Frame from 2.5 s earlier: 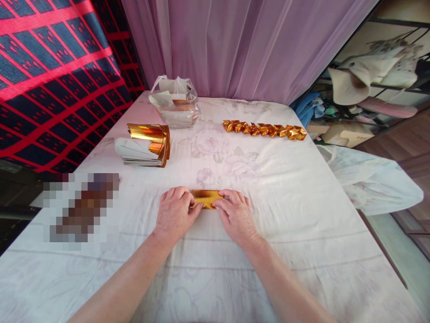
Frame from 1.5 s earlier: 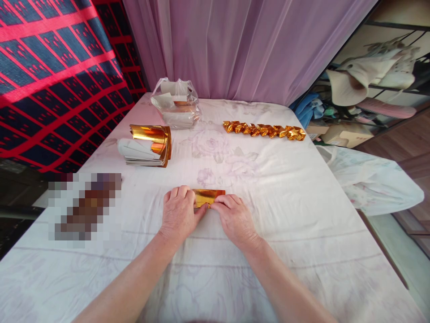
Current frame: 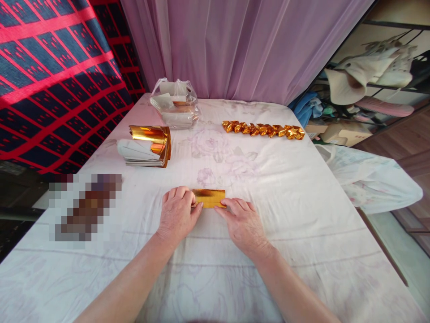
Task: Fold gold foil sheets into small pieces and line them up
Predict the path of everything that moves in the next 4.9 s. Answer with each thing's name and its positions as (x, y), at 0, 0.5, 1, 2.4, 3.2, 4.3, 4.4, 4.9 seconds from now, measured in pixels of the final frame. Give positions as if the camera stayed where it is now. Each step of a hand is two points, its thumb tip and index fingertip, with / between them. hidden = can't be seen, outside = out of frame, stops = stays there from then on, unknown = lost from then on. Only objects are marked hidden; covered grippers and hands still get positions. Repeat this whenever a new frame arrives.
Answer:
gold foil sheet with white back: (208, 198) (208, 199) (208, 199) (210, 202) (210, 202) (212, 196) (212, 195) (213, 207)
left hand: (198, 203)/(194, 206) (191, 204)/(192, 206) (187, 204)/(193, 205) (187, 204)/(191, 204) (193, 205)/(191, 194) (193, 202)/(190, 203) (191, 201)/(189, 201) (199, 206)/(193, 203)
right hand: (226, 213)/(214, 209) (232, 214)/(220, 210) (233, 212)/(221, 209) (240, 217)/(227, 210) (228, 213)/(227, 198) (231, 210)/(231, 194) (231, 210)/(231, 194) (234, 210)/(230, 200)

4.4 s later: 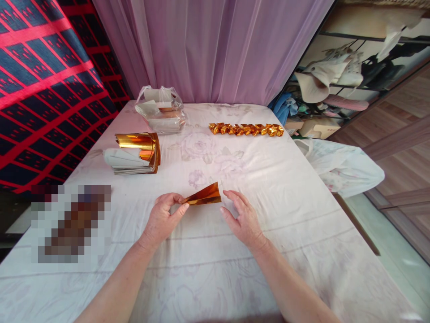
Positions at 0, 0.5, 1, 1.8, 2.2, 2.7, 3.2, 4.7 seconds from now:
gold foil sheet with white back: (204, 196) (206, 207) (209, 212) (206, 210) stops
left hand: (184, 204)/(182, 204) (192, 207)/(186, 205) (193, 210)/(191, 192) (189, 209)/(189, 192) (190, 207)/(192, 202) (204, 219)/(206, 214) (205, 220)/(205, 214) (200, 231)/(199, 212)
right hand: (224, 207)/(222, 192) (226, 207)/(222, 198) (225, 204)/(225, 208) (222, 203)/(223, 206) (222, 204)/(222, 207) (224, 202)/(221, 201) (213, 211)/(208, 203) (214, 227)/(218, 205)

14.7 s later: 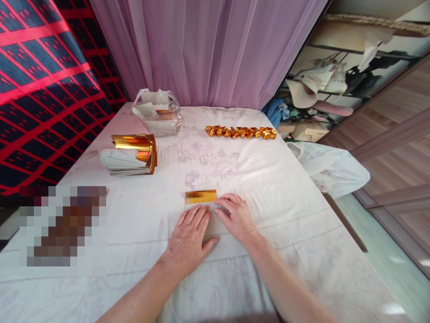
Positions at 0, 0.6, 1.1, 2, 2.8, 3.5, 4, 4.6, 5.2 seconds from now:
left hand: (214, 236)/(211, 214) (213, 235)/(210, 213) (210, 236)/(208, 213) (197, 238)/(196, 216) (200, 239)/(201, 217) (192, 236)/(193, 218) (186, 235)/(188, 222) (187, 232)/(188, 222) (187, 232)/(188, 222)
right hand: (217, 209)/(213, 204) (218, 204)/(211, 202) (214, 210)/(209, 210) (206, 210)/(208, 209) (212, 212)/(207, 211) (213, 212)/(207, 212) (213, 212)/(207, 212) (199, 211)/(206, 211) (205, 213)/(207, 210)

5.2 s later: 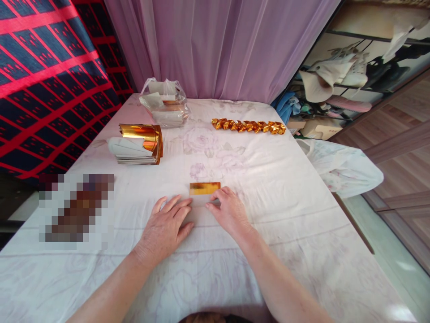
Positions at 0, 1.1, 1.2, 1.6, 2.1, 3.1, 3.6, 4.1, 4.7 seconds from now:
left hand: (190, 221)/(191, 212) (188, 217)/(190, 211) (188, 217)/(190, 211) (188, 217)/(189, 210) (189, 217)/(190, 211) (187, 216)/(191, 196) (191, 220)/(194, 201) (189, 203)/(192, 203) (187, 203)/(186, 194)
right hand: (209, 204)/(211, 202) (230, 195)/(225, 195) (231, 194)/(227, 195) (234, 194)/(228, 195) (232, 194)/(226, 194) (222, 201)/(217, 194) (220, 201)/(217, 208) (216, 207)/(221, 216) (218, 209)/(215, 209)

